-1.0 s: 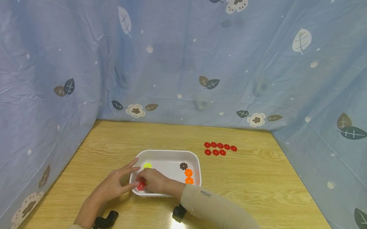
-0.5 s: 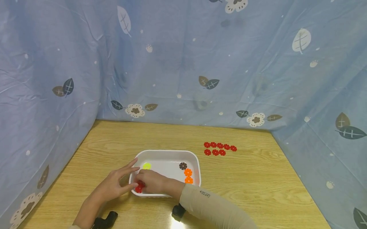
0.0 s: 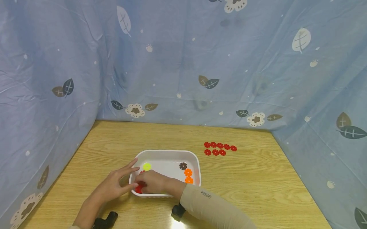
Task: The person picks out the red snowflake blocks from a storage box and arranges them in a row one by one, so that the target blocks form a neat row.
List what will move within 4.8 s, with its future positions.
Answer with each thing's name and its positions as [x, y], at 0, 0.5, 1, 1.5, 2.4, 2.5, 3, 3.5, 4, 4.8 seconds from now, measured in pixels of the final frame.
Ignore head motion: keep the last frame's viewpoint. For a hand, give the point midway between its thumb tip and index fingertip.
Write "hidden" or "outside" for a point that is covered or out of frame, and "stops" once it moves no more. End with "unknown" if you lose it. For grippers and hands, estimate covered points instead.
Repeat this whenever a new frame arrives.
red snowflake block: [139, 189] [141, 185] [152, 176] [177, 158] [224, 152] [227, 152] [230, 153] [230, 153] [230, 153] hidden
right hand: [138, 191] [139, 187] [152, 176] [178, 159] [226, 152] [230, 152] [233, 152] [234, 152] [233, 152] [214, 150]

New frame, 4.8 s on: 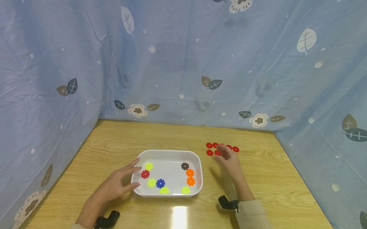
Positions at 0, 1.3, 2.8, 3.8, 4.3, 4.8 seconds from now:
red snowflake block: [145, 174] [145, 174] [145, 175] [148, 168] [168, 158] [202, 148]
right hand: [217, 151] [146, 168] [144, 177] [149, 169] [168, 158] [204, 149]

